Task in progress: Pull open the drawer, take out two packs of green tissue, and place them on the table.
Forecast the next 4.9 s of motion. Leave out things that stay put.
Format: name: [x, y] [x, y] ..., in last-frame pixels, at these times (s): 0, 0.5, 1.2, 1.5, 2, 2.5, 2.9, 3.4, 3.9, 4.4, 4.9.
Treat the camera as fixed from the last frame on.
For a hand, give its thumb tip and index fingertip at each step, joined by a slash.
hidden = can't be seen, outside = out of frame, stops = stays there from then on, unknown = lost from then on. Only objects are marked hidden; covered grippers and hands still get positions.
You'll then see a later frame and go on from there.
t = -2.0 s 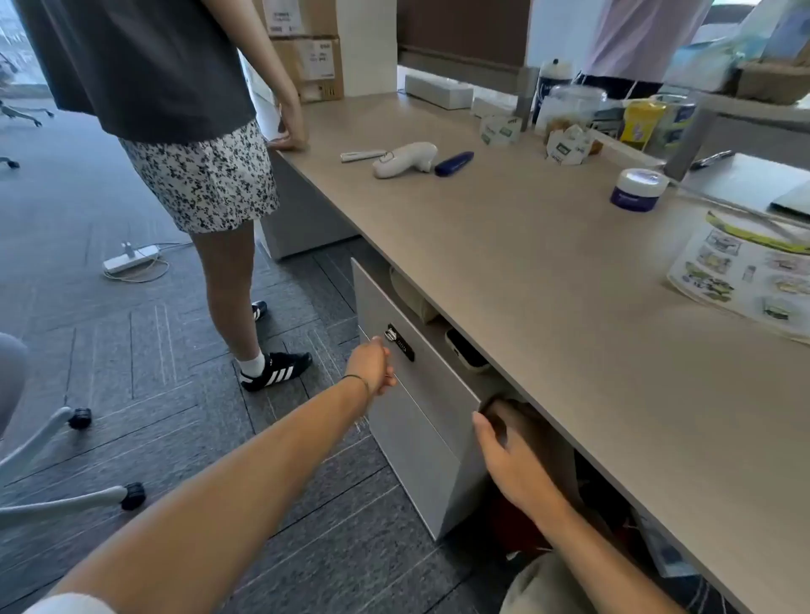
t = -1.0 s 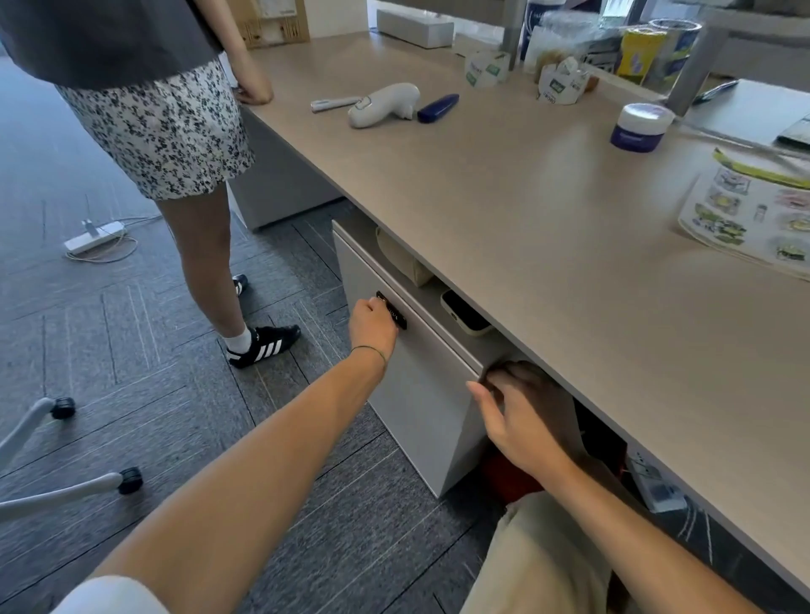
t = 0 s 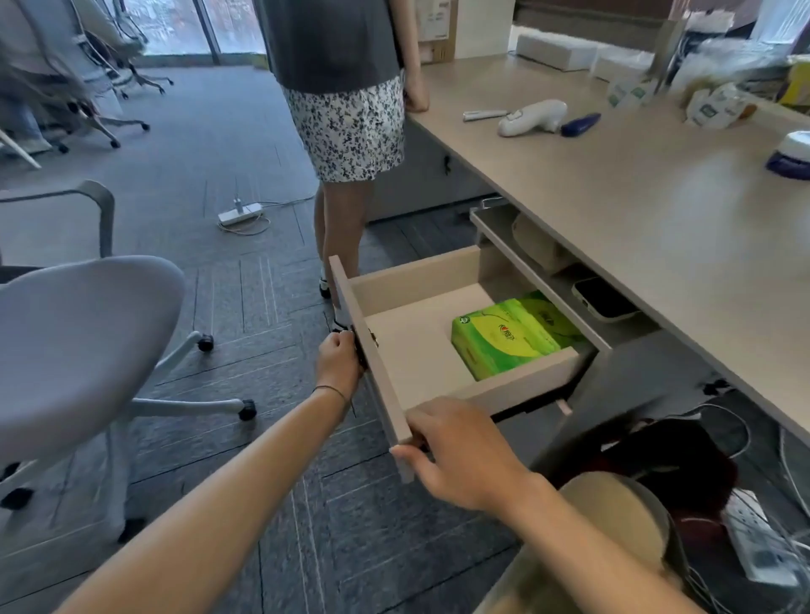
beige cabinet drawer: [449, 348] [432, 353] [417, 358] stops
green tissue pack: [500, 342] [500, 342] [469, 348] [446, 363] [418, 370] [409, 377] [410, 373] [440, 283] [581, 168] [655, 195] [665, 198]
green tissue pack: [552, 319] [552, 319] [552, 319] [552, 319] [508, 321] [473, 324] [456, 275] [571, 199] [791, 172] outside outside
left hand: [352, 337]/[355, 349] [303, 349]/[314, 363] [443, 376]/[495, 352] [426, 389]/[470, 341] [417, 404]/[439, 337] [393, 403]/[432, 341] [397, 401]/[431, 337] [453, 317]/[453, 232] [587, 209]/[618, 114] [668, 229]/[679, 148] outside
right hand: [394, 447]/[429, 449] [332, 464]/[370, 467] [524, 331]/[545, 367] [518, 338]/[529, 357] [491, 343]/[511, 300] [463, 359]/[464, 299] [441, 310]/[452, 252] [547, 241]/[573, 159] [765, 221]/[787, 124] outside outside

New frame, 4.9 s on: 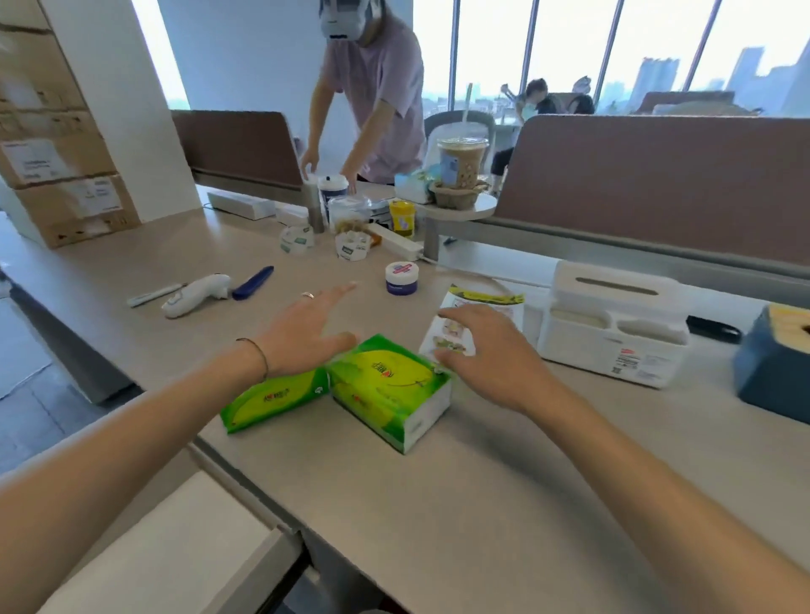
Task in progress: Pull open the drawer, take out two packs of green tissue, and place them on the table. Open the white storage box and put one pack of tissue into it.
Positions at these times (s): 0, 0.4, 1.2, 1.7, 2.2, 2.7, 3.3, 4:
white storage box: [613, 339] [613, 339] [625, 359] [654, 445] [643, 444] [646, 446] [672, 429] [672, 429]
white slotted box lid: [618, 301] [618, 301] [633, 307] [670, 379] [676, 382] [690, 380] [750, 374] outside
left hand: [360, 335]/[356, 280] [553, 322]/[558, 292] [593, 359]/[594, 339] [624, 436]/[618, 412] [612, 432]/[580, 433] [608, 431]/[580, 423] [628, 398]/[612, 400] outside
right hand: [436, 349]/[438, 309] [613, 333]/[595, 308] [652, 368]/[628, 338] [680, 454]/[653, 417] [659, 435]/[635, 432] [657, 435]/[650, 437] [710, 414]/[671, 395] outside

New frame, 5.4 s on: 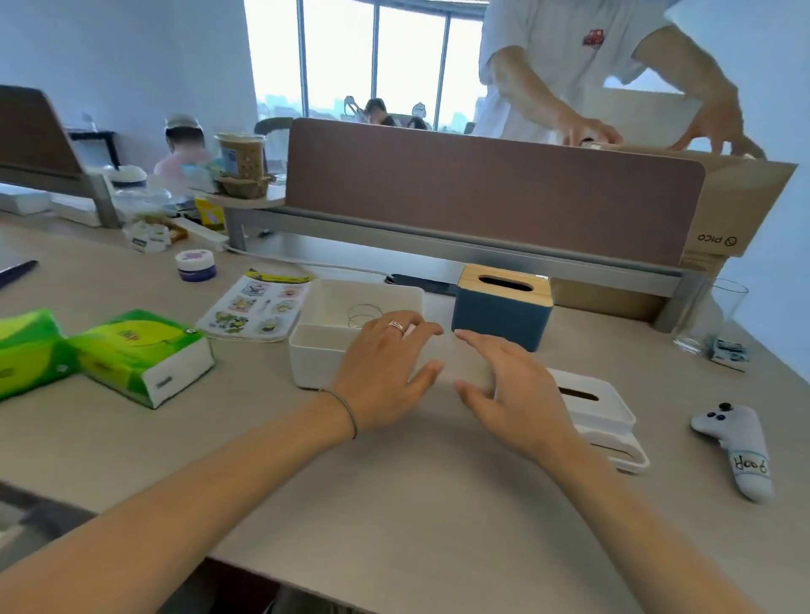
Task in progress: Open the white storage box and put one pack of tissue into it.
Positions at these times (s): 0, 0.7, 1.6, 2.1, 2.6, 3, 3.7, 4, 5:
green tissue pack: [143, 356] [143, 356] [143, 320] [306, 251] [357, 291] [359, 299] stops
white slotted box lid: [592, 415] [592, 415] [592, 415] [592, 415] [592, 415] [592, 415] [592, 415] [570, 402] [537, 352]
left hand: [440, 358]/[438, 327] [168, 319]/[170, 291] [126, 290]/[140, 276] [277, 231]/[290, 212] [331, 269]/[340, 257] [335, 279]/[342, 266] [472, 312]/[480, 301] [511, 367]/[518, 344] [506, 331]/[517, 307]
right hand: [454, 381]/[460, 330] [205, 357]/[206, 307] [149, 351]/[175, 287] [335, 278]/[331, 221] [382, 311]/[374, 262] [382, 319]/[375, 271] [510, 333]/[500, 297] [592, 400]/[580, 367] [564, 373]/[560, 334]

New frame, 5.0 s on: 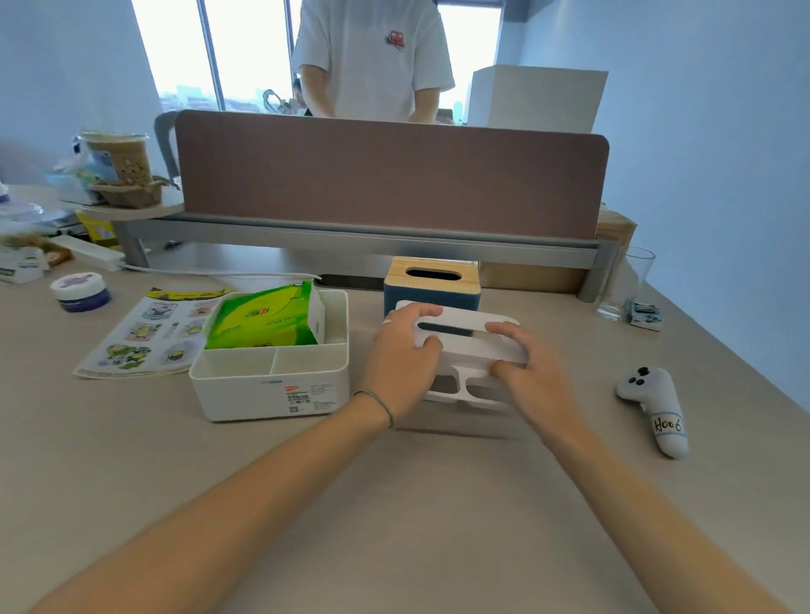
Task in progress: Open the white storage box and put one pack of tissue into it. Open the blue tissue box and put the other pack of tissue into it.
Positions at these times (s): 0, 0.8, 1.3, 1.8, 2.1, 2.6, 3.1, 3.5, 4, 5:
green tissue pack: [266, 318] [266, 318] [266, 318] [266, 318] [266, 318] [266, 318] [267, 310] [276, 269] [284, 252] [284, 255]
white storage box: [275, 362] [275, 362] [275, 362] [275, 362] [275, 362] [275, 362] [269, 376] [274, 326] [281, 299] [278, 299]
white slotted box lid: [458, 352] [294, 298] [284, 318] [287, 325] [294, 328] [291, 330] [282, 328] [284, 288] [287, 268] [280, 265]
left hand: [431, 330]/[439, 302] [233, 270]/[250, 256] [223, 294]/[242, 283] [231, 309]/[245, 301] [263, 305]/[266, 288] [264, 311]/[267, 289] [208, 326]/[226, 319] [223, 280]/[243, 277] [235, 260]/[255, 267] [311, 217]/[325, 203]
right hand: [494, 364]/[486, 324] [319, 310]/[314, 258] [304, 329]/[296, 288] [305, 330]/[302, 302] [301, 306]/[313, 282] [300, 309]/[314, 287] [332, 323]/[331, 302] [327, 283]/[328, 265] [322, 263]/[324, 248] [395, 237]/[400, 212]

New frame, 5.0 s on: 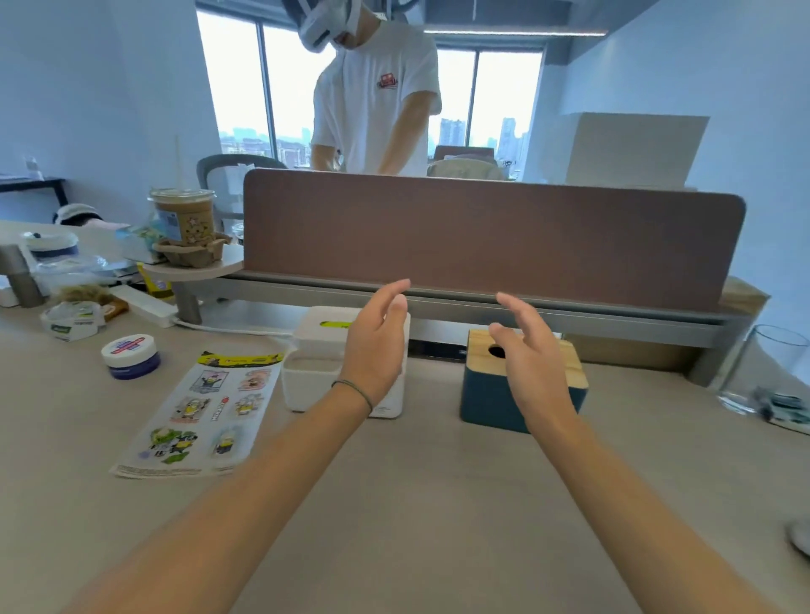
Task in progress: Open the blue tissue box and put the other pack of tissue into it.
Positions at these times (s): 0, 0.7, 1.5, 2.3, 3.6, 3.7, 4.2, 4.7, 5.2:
blue tissue box: [506, 396] [522, 399] [465, 536] [447, 534] [448, 523] [452, 522] [438, 494] stops
wooden slotted lid: [525, 357] [527, 356] [468, 466] [461, 475] [459, 459] [467, 451] [644, 478] [738, 574] [722, 582]
left hand: [397, 297]/[411, 279] [478, 356]/[483, 334] [417, 488]/[439, 439] [424, 563]/[382, 413] [422, 558]/[394, 428] [426, 560]/[397, 427] [583, 558]/[556, 385] [727, 602]/[706, 538] [660, 601]/[655, 537]
right hand: [497, 323]/[500, 291] [561, 375]/[557, 346] [516, 496]/[496, 456] [405, 458]/[423, 501] [423, 430]/[432, 480] [426, 424]/[423, 451] [597, 455]/[585, 472] [714, 555]/[705, 572] [714, 577]/[680, 570]

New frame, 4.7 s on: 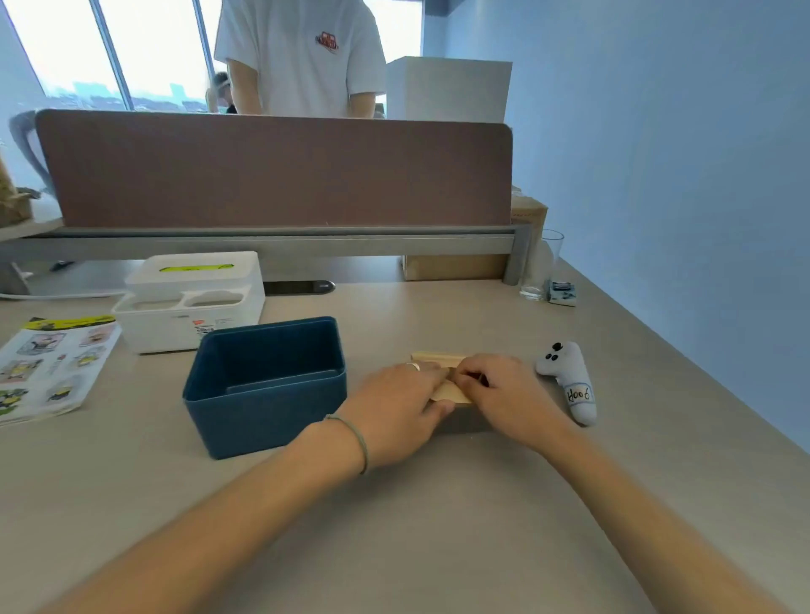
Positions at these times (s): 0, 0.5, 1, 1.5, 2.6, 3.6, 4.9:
green tissue pack: outside outside outside outside outside outside [190, 358]
wooden slotted lid: [456, 377] [462, 392] [445, 403] stops
left hand: [451, 397]/[452, 366] [432, 419]/[437, 382] [428, 387]/[430, 348] [197, 369]/[196, 340] outside outside [268, 371]/[259, 293]
right hand: [457, 377]/[454, 390] [468, 396]/[449, 398] [458, 376]/[439, 368] [245, 359]/[220, 347] outside outside [288, 357]/[293, 295]

